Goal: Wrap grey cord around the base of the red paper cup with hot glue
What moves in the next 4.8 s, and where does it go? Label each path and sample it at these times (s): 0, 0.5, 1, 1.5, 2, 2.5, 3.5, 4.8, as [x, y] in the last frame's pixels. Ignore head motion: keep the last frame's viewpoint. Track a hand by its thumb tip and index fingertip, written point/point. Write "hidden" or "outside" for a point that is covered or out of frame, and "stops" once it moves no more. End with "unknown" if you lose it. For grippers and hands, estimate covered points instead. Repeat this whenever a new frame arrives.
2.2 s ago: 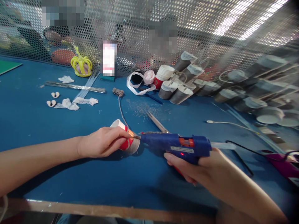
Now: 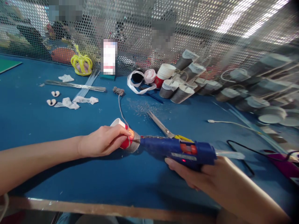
blue hot glue gun: [181, 152] [180, 148] [179, 145] [177, 142] [174, 140] [171, 138] [178, 143] [189, 116]

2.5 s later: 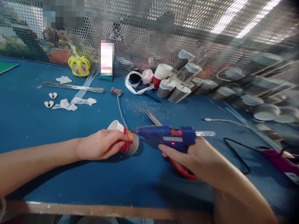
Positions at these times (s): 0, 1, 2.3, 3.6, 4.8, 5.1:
red paper cup: [126, 139] [126, 139] [123, 136] [125, 142] [129, 149] [129, 149]
blue hot glue gun: [169, 137] [175, 141] [186, 114] [185, 124] stops
grey cord: [119, 106] [119, 106] [119, 106] [130, 106] [121, 112] [120, 112]
left hand: [123, 142]/[130, 142] [124, 140]/[129, 141] [122, 137]/[127, 138] [125, 134]/[127, 132] [124, 148]/[128, 148] [124, 148]/[128, 149]
right hand: [158, 146]/[168, 158] [161, 150]/[181, 165] [182, 115]/[182, 115] [146, 112]/[146, 117] [134, 123]/[135, 129] [129, 126]/[132, 132]

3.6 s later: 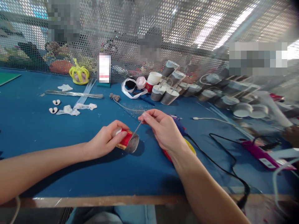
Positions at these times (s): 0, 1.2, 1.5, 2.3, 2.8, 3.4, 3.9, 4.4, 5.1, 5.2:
red paper cup: [126, 139] [130, 143] [130, 142] [128, 135] [125, 126] [131, 137] [129, 138] stops
grey cord: [128, 109] [121, 114] [120, 114] [114, 109] [113, 106] [117, 112] stops
left hand: [125, 132]/[127, 131] [126, 142]/[129, 142] [126, 142]/[129, 143] [124, 137]/[130, 133] [123, 124]/[127, 115] [127, 139]/[136, 132] [127, 140]/[135, 132] [125, 136]/[132, 128] [126, 135]/[134, 130] [126, 135]/[133, 130]
right hand: [142, 113]/[142, 117] [132, 122]/[134, 128] [129, 126]/[131, 131] [134, 118]/[133, 126] [132, 132]/[131, 120] [130, 121]/[127, 124] [129, 126]/[127, 125] [130, 128]/[129, 124] [130, 127]/[128, 129] [128, 127]/[127, 127]

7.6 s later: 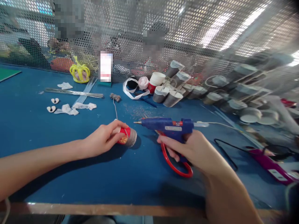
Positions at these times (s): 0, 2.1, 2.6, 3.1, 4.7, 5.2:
blue hot glue gun: [168, 127] hidden [171, 144] [169, 138] [171, 138] hidden
left hand: [123, 133]/[126, 128] [123, 136]/[128, 131] [124, 138]/[130, 132] stops

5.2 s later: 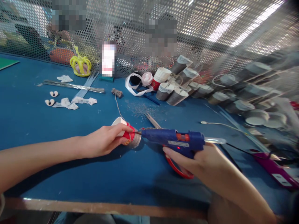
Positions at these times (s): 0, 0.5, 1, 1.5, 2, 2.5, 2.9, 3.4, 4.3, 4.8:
red paper cup: [128, 134] [128, 133] [128, 134] [128, 135] [128, 134] [127, 133] [127, 133] [126, 133] [128, 136] [130, 142]
blue hot glue gun: hidden hidden [174, 137] [168, 131] [176, 140] [174, 142] [173, 144] [170, 147] [171, 116] [183, 122]
left hand: [125, 138]/[132, 132] [125, 136]/[131, 131] [127, 140]/[134, 137] [127, 141]/[134, 138] [125, 138]/[132, 132] [123, 136]/[131, 131] [124, 136]/[130, 132] [124, 136]/[131, 130] [127, 141]/[132, 138] [130, 155]/[137, 148]

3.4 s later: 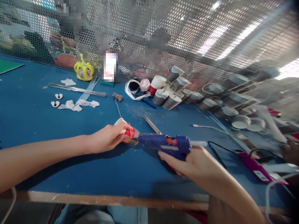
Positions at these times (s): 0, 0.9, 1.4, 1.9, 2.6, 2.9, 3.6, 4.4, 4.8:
red paper cup: [128, 133] [130, 135] [132, 140] [134, 143] [138, 147] stops
blue hot glue gun: [166, 144] [166, 119] [176, 122] stops
grey cord: [118, 108] [118, 108] [118, 108] [139, 109] [133, 114] [134, 113] [133, 113] [130, 116] [127, 117]
left hand: [126, 135]/[132, 131] [129, 139]/[133, 137] [133, 151]/[138, 145] [129, 141]/[137, 131] [130, 149]/[140, 143] [130, 148]/[139, 142] [131, 151]/[140, 150] [131, 155]/[141, 155] [134, 157]/[141, 157]
right hand: [159, 151]/[174, 162] [167, 123]/[169, 122] [137, 121]/[133, 133] [152, 115]/[151, 119] [143, 119]/[143, 125] [146, 118]/[146, 124] [144, 119]/[145, 125] [139, 122]/[142, 131] [134, 127]/[137, 133]

